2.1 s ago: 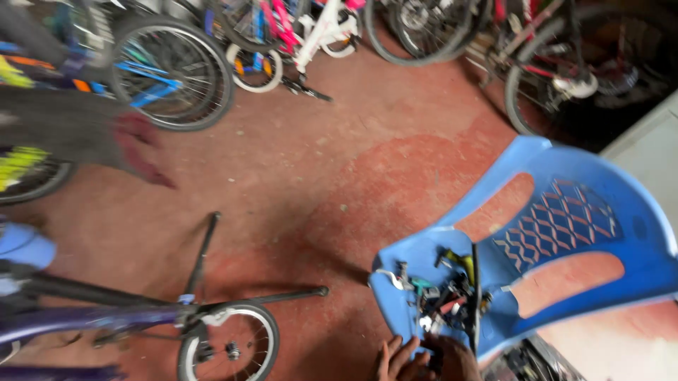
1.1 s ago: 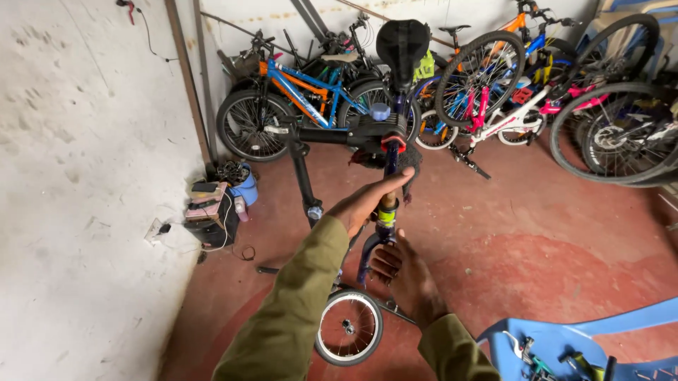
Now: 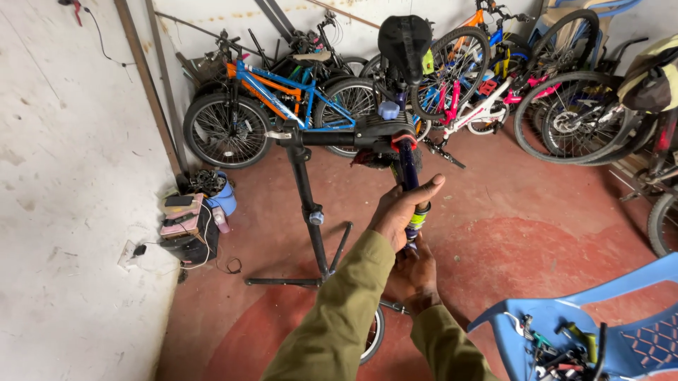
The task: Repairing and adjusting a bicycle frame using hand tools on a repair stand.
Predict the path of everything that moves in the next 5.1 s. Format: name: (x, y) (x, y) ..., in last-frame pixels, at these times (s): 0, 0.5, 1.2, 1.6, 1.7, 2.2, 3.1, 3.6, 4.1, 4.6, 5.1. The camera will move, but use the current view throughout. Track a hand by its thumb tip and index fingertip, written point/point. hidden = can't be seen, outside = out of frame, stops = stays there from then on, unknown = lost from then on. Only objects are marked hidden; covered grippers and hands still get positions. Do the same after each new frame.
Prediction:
purple bicycle fork with rusty steerer tube: (409, 243) (410, 246) (412, 240) (422, 209) (421, 206) (403, 258) (398, 252) (413, 231) (401, 246) (427, 187) (396, 246)
headset bearing rings: (421, 206) (418, 205) (416, 203) (419, 203) (417, 201) (423, 199) (423, 203) (419, 201) (421, 188) (424, 183) (418, 202)
left hand: (447, 182)/(421, 194) (439, 191)/(416, 193) (429, 214)/(418, 202) (431, 211)/(423, 198) (432, 210)/(426, 195) (436, 207)/(439, 193) (421, 199)/(432, 193) (436, 210)/(421, 186) (434, 189)/(438, 166) (445, 183)/(432, 175) (411, 187)/(413, 172)
right hand: (417, 226)/(402, 246) (415, 238)/(397, 242) (411, 232)/(396, 234) (406, 229)/(394, 229) (402, 226)/(391, 226) (419, 218)/(410, 215) (409, 237)/(395, 236) (403, 226)/(387, 223) (409, 223)/(394, 222) (410, 219)/(397, 217) (398, 232)/(386, 225)

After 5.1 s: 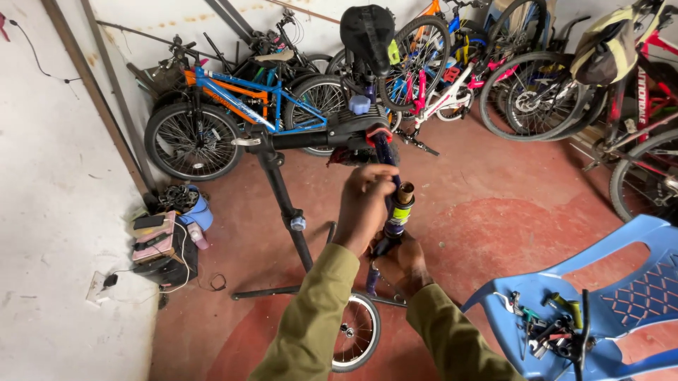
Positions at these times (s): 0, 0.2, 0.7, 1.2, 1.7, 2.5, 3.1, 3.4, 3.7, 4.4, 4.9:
purple bicycle fork with rusty steerer tube: (385, 246) (387, 251) (387, 257) (387, 253) (388, 252) (387, 255) (386, 256) (388, 257) (392, 268) (459, 261) (481, 266)
headset bearing rings: (404, 200) (403, 198) (405, 199) (404, 196) (375, 191) (404, 197) (397, 194) (392, 175) (385, 186) (443, 188) (501, 192)
left hand: (396, 186)/(396, 170) (419, 208)/(409, 182) (419, 213)/(406, 198) (417, 191)/(407, 191) (369, 175)/(386, 182) (406, 199)/(399, 201) (413, 191)/(403, 193) (390, 172)/(392, 178) (381, 181)/(384, 187) (446, 187)/(447, 191) (519, 201)/(514, 203)
right hand: (386, 232)/(373, 227) (391, 232)/(380, 230) (386, 240)/(382, 239) (396, 233)/(383, 237) (398, 235)/(383, 241) (392, 239)/(380, 243) (389, 242)/(379, 245) (398, 246)/(380, 251) (389, 265)/(378, 263) (473, 253)/(452, 258) (495, 261)/(473, 262)

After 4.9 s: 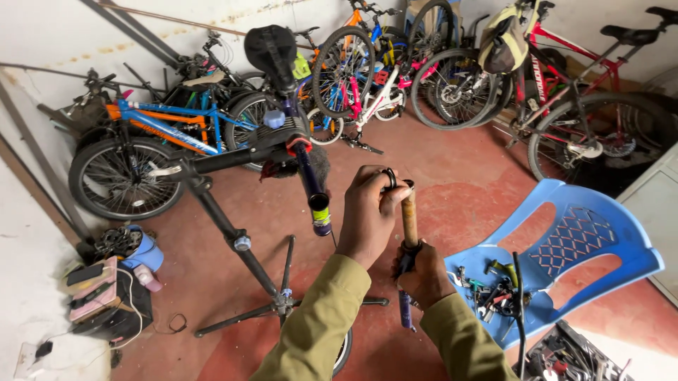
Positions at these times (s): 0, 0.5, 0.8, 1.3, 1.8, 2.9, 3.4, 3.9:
purple bicycle fork with rusty steerer tube: (409, 249) (420, 256) (421, 252) (421, 251) (423, 250) (424, 254) stops
headset bearing rings: (389, 180) (401, 192) (392, 190) (406, 191) (397, 182) (422, 209) (426, 253) (421, 252)
left hand: (404, 185)/(401, 188) (417, 195)/(411, 196) (413, 193)/(407, 193) (422, 212)/(412, 196) (414, 176)/(415, 193) (442, 224)/(439, 192) (394, 180)/(410, 172) (422, 198)/(430, 182)
right hand: (421, 242)/(401, 247) (432, 248)/(413, 252) (428, 244)/(412, 251) (432, 242)/(415, 250) (434, 243)/(416, 249) (434, 246)/(417, 253) (433, 248)/(418, 257) (429, 251)/(414, 259)

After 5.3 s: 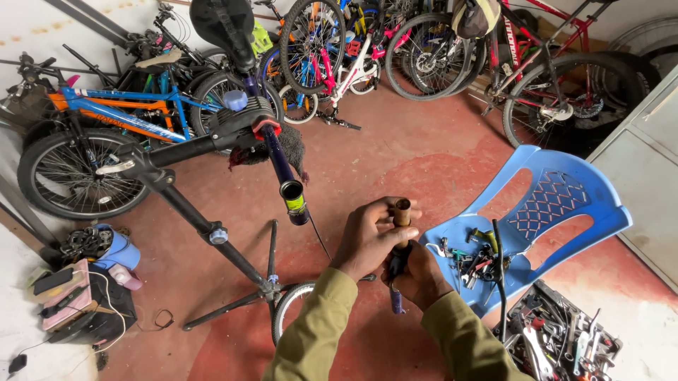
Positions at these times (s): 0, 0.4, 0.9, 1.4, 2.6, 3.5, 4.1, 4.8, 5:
purple bicycle fork with rusty steerer tube: (399, 249) (401, 239) (409, 248) (428, 283) (467, 332) (470, 328) (461, 338) stops
headset bearing rings: (400, 222) (400, 239) hidden hidden hidden hidden hidden hidden hidden
teal T-handle hex key: (458, 259) (458, 259) (458, 259) (458, 259) (458, 259) (458, 259) (465, 251) (446, 268) (440, 268)
left hand: (423, 231)/(418, 210) (422, 243)/(418, 220) (416, 245)/(411, 225) (451, 259)/(449, 260) (468, 321)/(471, 323) (467, 315)/(471, 314) (450, 277)/(451, 274) (451, 267)/(457, 267) (448, 271)/(451, 268)
right hand: (399, 245)/(391, 249) (404, 226)/(386, 232) (417, 235)/(398, 235) (441, 280)/(416, 289) (466, 325)/(466, 326) (468, 313)/(471, 316) (464, 278)/(467, 285) (466, 275)/(471, 269) (459, 271)/(471, 270)

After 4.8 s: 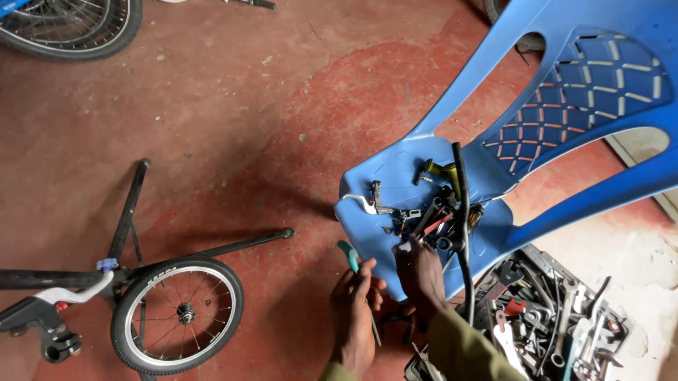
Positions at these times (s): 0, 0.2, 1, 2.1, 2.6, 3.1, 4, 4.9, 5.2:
teal T-handle hex key: (354, 267) (344, 266) (407, 222) hidden hidden hidden hidden hidden hidden
silver combination wrench: (415, 233) (420, 226) (419, 231) (288, 175) hidden hidden hidden hidden hidden
left hand: (364, 266)/(377, 260) (358, 273)/(367, 262) (415, 238)/(419, 224) unknown
right hand: (401, 255)/(411, 242) (393, 244)/(413, 240) (424, 264)/(423, 267) (339, 287)/(310, 266) unknown

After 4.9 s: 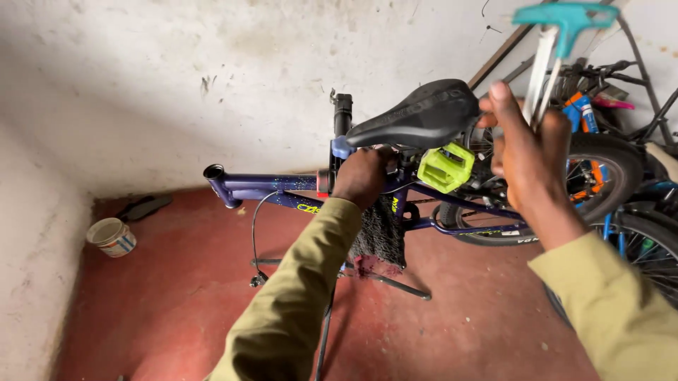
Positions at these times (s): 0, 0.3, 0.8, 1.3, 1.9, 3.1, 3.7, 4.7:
teal T-handle hex key: (564, 30) (499, 47) (452, 35) (483, 33) hidden hidden outside outside
silver combination wrench: (538, 74) (498, 89) (475, 56) (504, 42) hidden hidden outside outside
black saddle with seatpost and hanging green pedal: (422, 116) (421, 121) (427, 104) (427, 90) (422, 37) (423, 20) (432, 11) (441, 5)
left hand: (382, 164)/(390, 165) (381, 163)/(381, 170) (411, 175)/(405, 153) (414, 155)/(416, 148) (411, 122)/(435, 110) (437, 96)/(420, 101) (440, 95)/(443, 74) (455, 84)/(456, 66)
right hand: (496, 88)/(484, 107) (449, 92)/(473, 118) (455, 80)/(468, 81) (466, 64)/(480, 72) (498, 22)/(516, 6) unknown

